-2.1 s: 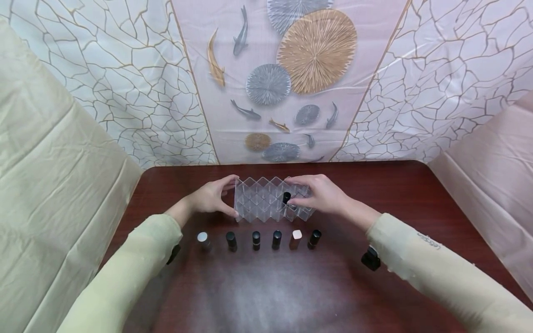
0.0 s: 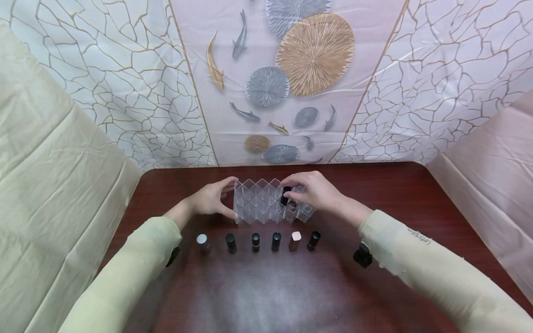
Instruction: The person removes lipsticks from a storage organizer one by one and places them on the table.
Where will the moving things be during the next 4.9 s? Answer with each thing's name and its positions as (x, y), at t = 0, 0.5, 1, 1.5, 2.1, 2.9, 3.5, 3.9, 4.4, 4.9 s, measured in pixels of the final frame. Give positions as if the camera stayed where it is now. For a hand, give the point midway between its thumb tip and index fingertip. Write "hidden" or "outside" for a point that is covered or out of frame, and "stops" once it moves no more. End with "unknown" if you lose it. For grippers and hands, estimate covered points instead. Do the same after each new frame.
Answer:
black lipstick: (286, 196) (289, 192) (302, 196) (320, 205) (331, 216) (333, 228) (330, 237) stops
right hand: (288, 190) (293, 184) (308, 188) (326, 196) (338, 207) (341, 221) (336, 230) (336, 233) (336, 233) (328, 220)

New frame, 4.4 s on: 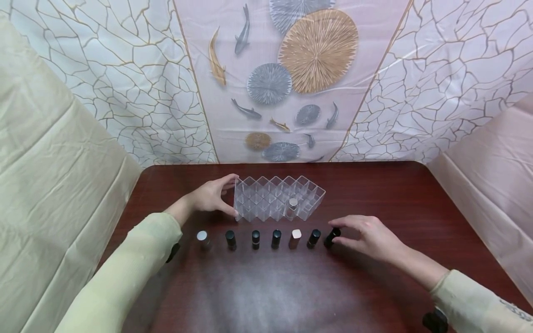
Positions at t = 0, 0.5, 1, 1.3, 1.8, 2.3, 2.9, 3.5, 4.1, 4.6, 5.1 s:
pink lipstick with silver cap: (291, 206) (291, 206) (291, 206) (291, 206) (291, 206) (291, 206) (292, 206) (292, 206) (294, 201) (298, 197) (309, 198)
right hand: (337, 231) (329, 218) (315, 202) (309, 198) (303, 198) (297, 200) (295, 202) (295, 202) (297, 196) (301, 191) (313, 191)

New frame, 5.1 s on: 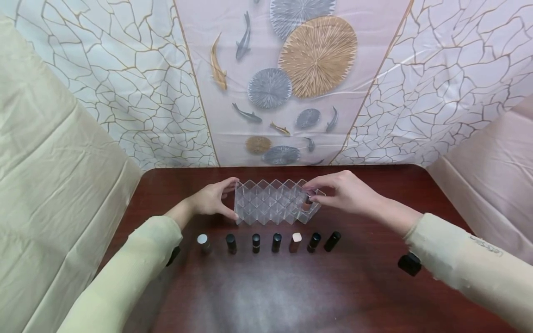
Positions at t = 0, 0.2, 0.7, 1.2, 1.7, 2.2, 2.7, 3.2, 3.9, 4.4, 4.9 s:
pink lipstick with silver cap: (309, 201) (317, 202) (330, 207) (341, 214) (353, 225) (354, 235) (352, 240) stops
right hand: (313, 193) (321, 194) (337, 199) (350, 207) (360, 219) (362, 228) (359, 234) (359, 236) (358, 235) (360, 228) (360, 220)

